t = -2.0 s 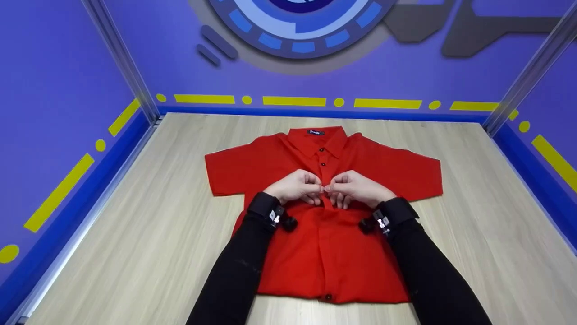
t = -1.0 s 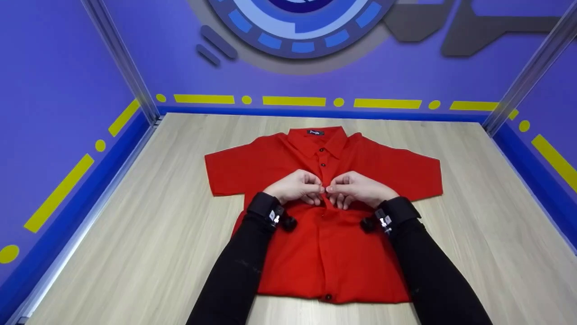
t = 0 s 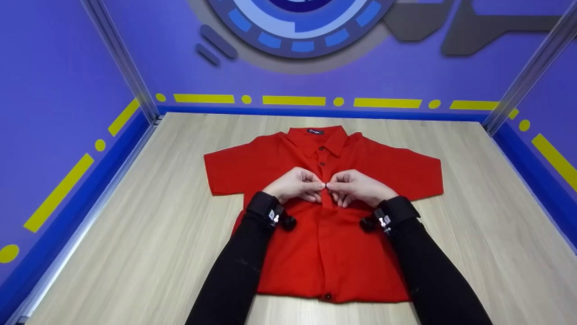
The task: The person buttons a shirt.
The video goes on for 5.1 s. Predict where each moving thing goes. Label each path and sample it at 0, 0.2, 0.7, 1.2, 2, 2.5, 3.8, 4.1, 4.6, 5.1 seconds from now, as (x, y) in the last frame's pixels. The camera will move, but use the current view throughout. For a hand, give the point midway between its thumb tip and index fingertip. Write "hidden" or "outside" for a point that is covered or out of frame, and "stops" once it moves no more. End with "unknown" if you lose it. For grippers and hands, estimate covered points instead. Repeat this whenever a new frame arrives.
red short-sleeved button-up shirt: (325, 211) (324, 211) (324, 211) (324, 210) (325, 205) (325, 204) (326, 191) stops
left hand: (327, 192) (327, 192) (328, 194) (328, 192) (327, 186) (326, 185) (329, 205) (326, 205) (329, 202) (331, 193)
right hand: (332, 193) (332, 194) (331, 193) (332, 191) (336, 215) (337, 212) (341, 198) (338, 199) (337, 196) (338, 192)

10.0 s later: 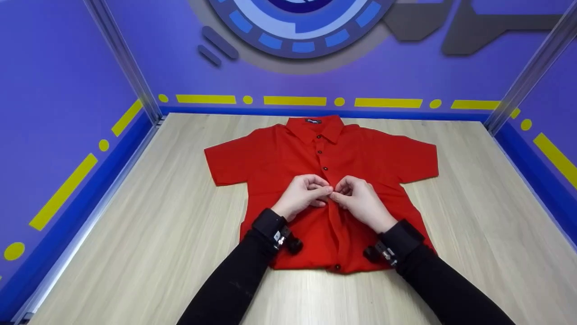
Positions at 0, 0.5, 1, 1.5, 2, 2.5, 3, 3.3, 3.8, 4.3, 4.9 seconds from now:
left hand: (334, 192) (336, 196) (335, 199) (335, 200) (334, 201) (334, 202) (333, 203) stops

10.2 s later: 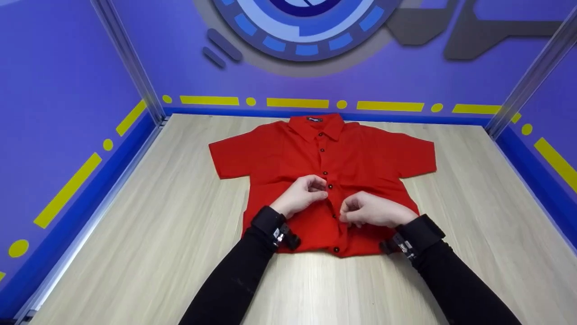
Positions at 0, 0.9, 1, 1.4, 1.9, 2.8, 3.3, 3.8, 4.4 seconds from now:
left hand: (331, 193) (329, 192) (328, 194) (339, 216) (336, 216) (335, 210) stops
right hand: (345, 223) (348, 211) (348, 210) (348, 209) (346, 211) (342, 210) stops

